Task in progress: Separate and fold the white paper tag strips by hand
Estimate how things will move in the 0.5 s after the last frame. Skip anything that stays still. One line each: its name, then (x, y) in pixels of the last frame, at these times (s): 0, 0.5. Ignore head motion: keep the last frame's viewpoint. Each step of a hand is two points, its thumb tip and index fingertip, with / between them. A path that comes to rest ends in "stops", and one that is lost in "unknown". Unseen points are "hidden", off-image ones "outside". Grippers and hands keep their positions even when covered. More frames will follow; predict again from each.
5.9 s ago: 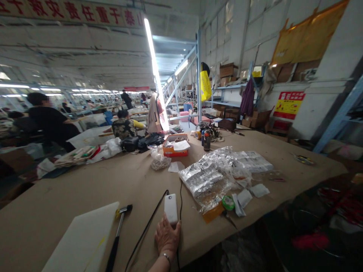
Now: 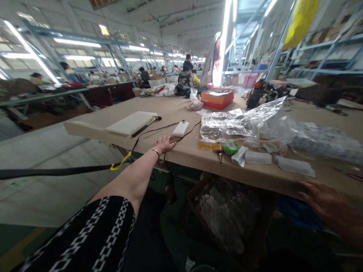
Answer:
right hand: (306, 195)/(299, 188) (293, 174)/(289, 177)

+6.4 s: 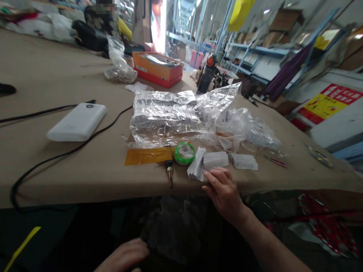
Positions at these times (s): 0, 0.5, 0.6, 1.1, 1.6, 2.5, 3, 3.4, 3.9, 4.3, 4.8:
bunch of white paper tag strips: hidden (205, 179) (206, 183) (198, 214) (204, 216) (207, 217) (205, 219) (206, 220) (202, 224) (200, 227) (206, 253)
right hand: (205, 185)/(203, 178) (212, 184)/(206, 184) (215, 192)/(209, 193) (218, 186)/(216, 167) (227, 185)/(220, 186) (237, 199)/(232, 183) (247, 182)/(242, 174) (252, 185)/(249, 184) (209, 233)/(201, 235) (208, 240)/(199, 239) (219, 247)/(199, 224)

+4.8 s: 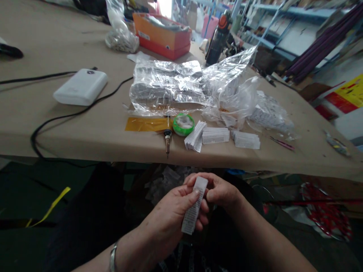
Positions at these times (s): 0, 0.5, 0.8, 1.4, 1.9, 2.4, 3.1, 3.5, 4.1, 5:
bunch of white paper tag strips: (194, 206) (191, 214) (184, 207) (181, 206) (172, 200) (167, 170) (167, 165) (167, 164) (169, 169) hidden
left hand: (204, 190)/(206, 201) (204, 199)/(204, 213) (197, 192)/(197, 200) (190, 189)/(192, 197) (180, 184)/(183, 193) (168, 171)/(173, 172) (164, 165)/(169, 166) (164, 163)/(169, 165) (166, 168)/(171, 170) (187, 170)/(190, 173)
right hand: (206, 202)/(191, 185) (199, 205)/(188, 195) (190, 192)/(185, 173) (187, 188)/(181, 175) (177, 177)/(180, 181) (172, 165)/(173, 169) (171, 161)/(171, 166) (171, 160)/(171, 165) (172, 166)/(172, 170) (203, 165)/(196, 164)

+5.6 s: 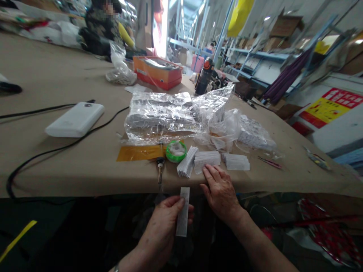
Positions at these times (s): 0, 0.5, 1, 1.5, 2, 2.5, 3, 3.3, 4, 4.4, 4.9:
bunch of white paper tag strips: (183, 212) (190, 216) (192, 212) (189, 215) (189, 216) (182, 219) (180, 221) (184, 230) (180, 250) (176, 253) (180, 263)
left hand: (187, 198)/(188, 200) (198, 196)/(200, 197) (202, 202)/(200, 201) (193, 201)/(193, 203) (193, 202)/(196, 205) (192, 207)/(191, 206) (191, 205)/(191, 206) (190, 211)/(194, 214) (193, 235)/(195, 252) (191, 232)/(192, 250) (196, 243)/(196, 255)
right hand: (203, 180)/(204, 167) (204, 207)/(198, 208) (197, 223)/(190, 223) (229, 183)/(233, 166) (223, 198)/(217, 196) (188, 226)/(180, 228) (186, 235)/(181, 226) (191, 206)/(194, 206) (184, 220)/(188, 222) (183, 224)/(182, 220) (190, 251)/(182, 240)

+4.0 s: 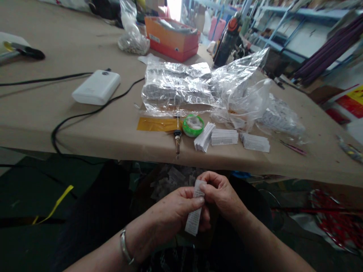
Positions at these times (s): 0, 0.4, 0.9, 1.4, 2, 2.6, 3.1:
bunch of white paper tag strips: (195, 209) (192, 210) (196, 217) (190, 205) (184, 202) (178, 174) (177, 166)
left hand: (208, 199)/(209, 212) (206, 196)/(206, 210) (210, 205)/(209, 215) (203, 193)/(201, 202) (196, 187)/(196, 197) (185, 177)/(188, 184) (175, 165)/(178, 167)
right hand: (200, 186)/(202, 189) (199, 189)/(197, 187) (206, 210)/(197, 202) (199, 191)/(193, 176) (193, 181)/(190, 174) (181, 171)/(183, 176) (180, 164)/(181, 168)

